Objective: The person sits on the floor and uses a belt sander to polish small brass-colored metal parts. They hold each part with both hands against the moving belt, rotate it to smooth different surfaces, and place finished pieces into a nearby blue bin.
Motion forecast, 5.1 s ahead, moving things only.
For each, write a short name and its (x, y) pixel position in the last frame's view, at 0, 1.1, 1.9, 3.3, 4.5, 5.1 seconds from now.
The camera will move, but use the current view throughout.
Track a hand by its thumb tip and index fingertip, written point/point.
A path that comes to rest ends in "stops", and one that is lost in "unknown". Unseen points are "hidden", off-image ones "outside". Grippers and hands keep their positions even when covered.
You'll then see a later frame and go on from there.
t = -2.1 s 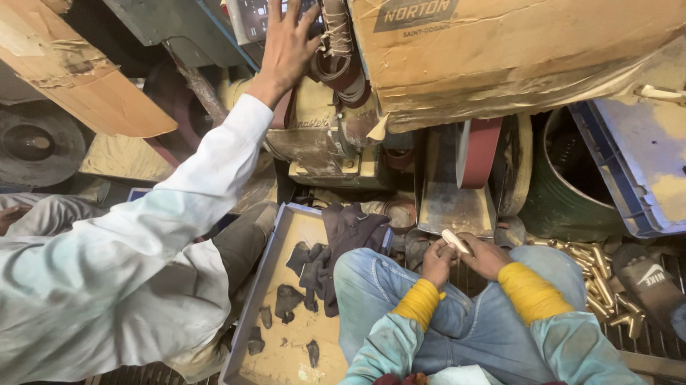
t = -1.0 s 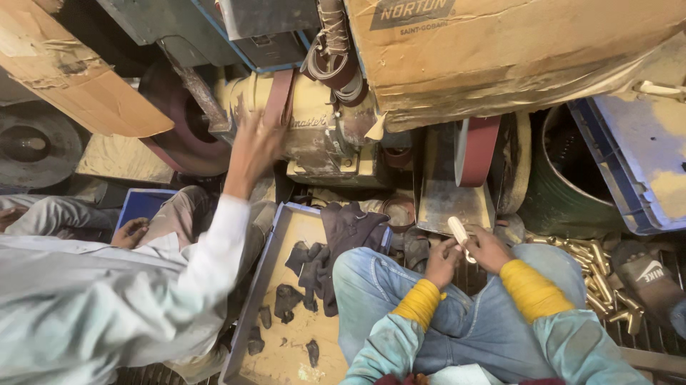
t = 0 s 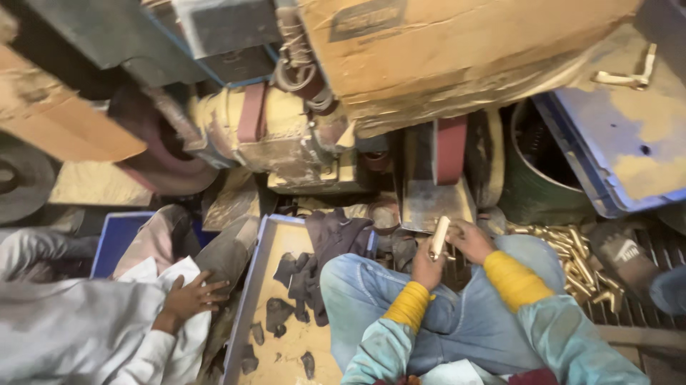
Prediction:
brass L-shaped lever handle: (439, 237) (422, 251) (430, 251) (446, 256) (414, 254) (417, 253)
left hand: (446, 253)/(437, 238) (422, 239)/(419, 236) (442, 254)/(434, 240) (459, 272)/(451, 263) (418, 242)/(421, 244) (433, 262)/(434, 265)
right hand: (439, 234)/(439, 216) (431, 230)/(435, 221) (430, 240)/(433, 229) (423, 232)/(425, 226) (415, 234)/(419, 226) (402, 249)/(404, 237)

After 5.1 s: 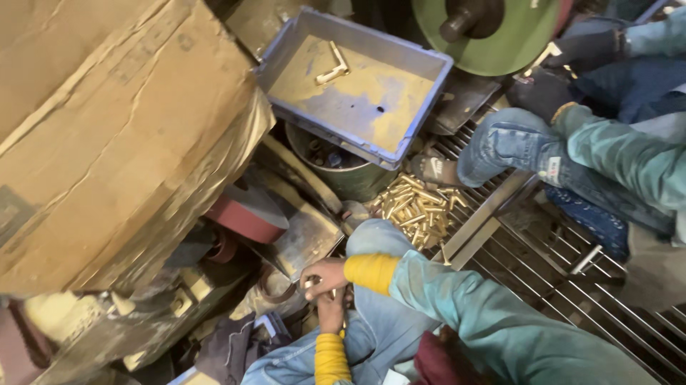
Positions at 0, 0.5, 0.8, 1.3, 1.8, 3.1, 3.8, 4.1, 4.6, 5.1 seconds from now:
brass L-shaped lever handle: (324, 289) (331, 285) (331, 286) (301, 293) (315, 292) (311, 282) (297, 294) (305, 294) (335, 287) (338, 287)
left hand: (342, 282)/(345, 283) (352, 286)/(346, 288) (349, 287)/(338, 284) (296, 288)/(304, 287) (326, 282)/(324, 279) (316, 288)/(325, 284) (282, 301)/(302, 287) (313, 283)/(313, 279) (349, 285)/(338, 277) (352, 286)/(340, 284)
right hand: (306, 301)/(301, 288) (304, 296)/(293, 278) (297, 280)/(296, 270) (298, 261)/(299, 260) (299, 279)/(303, 270) (299, 268)/(294, 264) (296, 270)/(295, 267) (294, 276)/(294, 270) (300, 289)/(293, 283) (300, 286)/(299, 282)

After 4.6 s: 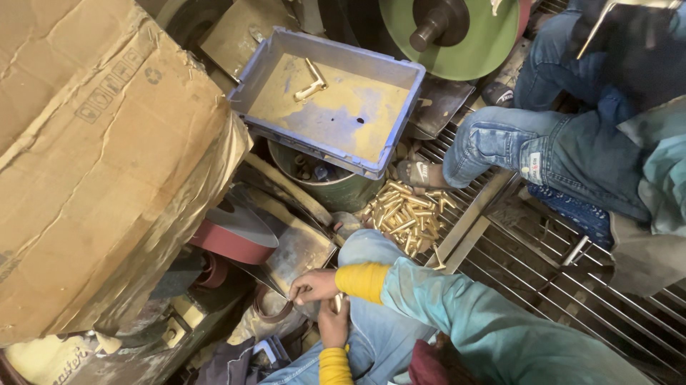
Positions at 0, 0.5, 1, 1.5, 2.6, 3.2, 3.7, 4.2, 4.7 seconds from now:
brass L-shaped lever handle: (332, 301) (335, 300) (335, 301) (333, 302) (335, 302) (333, 301) (321, 302) (301, 306) (295, 310)
left hand: (346, 297)/(334, 290) (349, 297)/(338, 297) (348, 297)/(335, 297) (347, 300)/(331, 295) (348, 297)/(331, 294) (347, 297)/(332, 296) (336, 299)/(325, 299) (312, 302)/(305, 302) (299, 304)/(304, 302)
right hand: (296, 306)/(289, 301) (296, 303)/(295, 299) (296, 302)/(292, 299) (296, 301)/(290, 298) (297, 301)/(292, 295) (294, 292)/(289, 294) (290, 283)/(291, 281) stops

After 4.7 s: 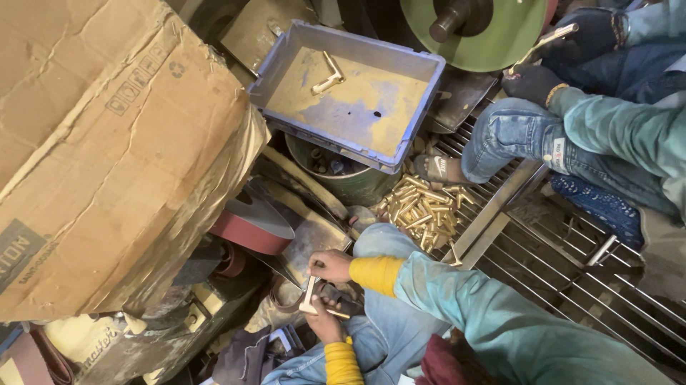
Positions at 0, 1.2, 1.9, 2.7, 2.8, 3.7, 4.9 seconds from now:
brass L-shaped lever handle: (310, 301) (344, 296) (328, 295) (311, 303) (314, 302) (338, 297) (318, 248)
left hand: (314, 295)/(318, 293) (360, 290)/(347, 284) (342, 291)/(334, 289) (319, 295)/(320, 292) (323, 292)/(323, 291) (351, 289)/(349, 287) (341, 288)/(333, 276)
right hand: (305, 272)/(309, 268) (312, 290)/(306, 285) (310, 275)/(305, 272) (307, 278)/(304, 274) (308, 284)/(303, 280) (314, 291)/(306, 285) (313, 253)/(313, 238)

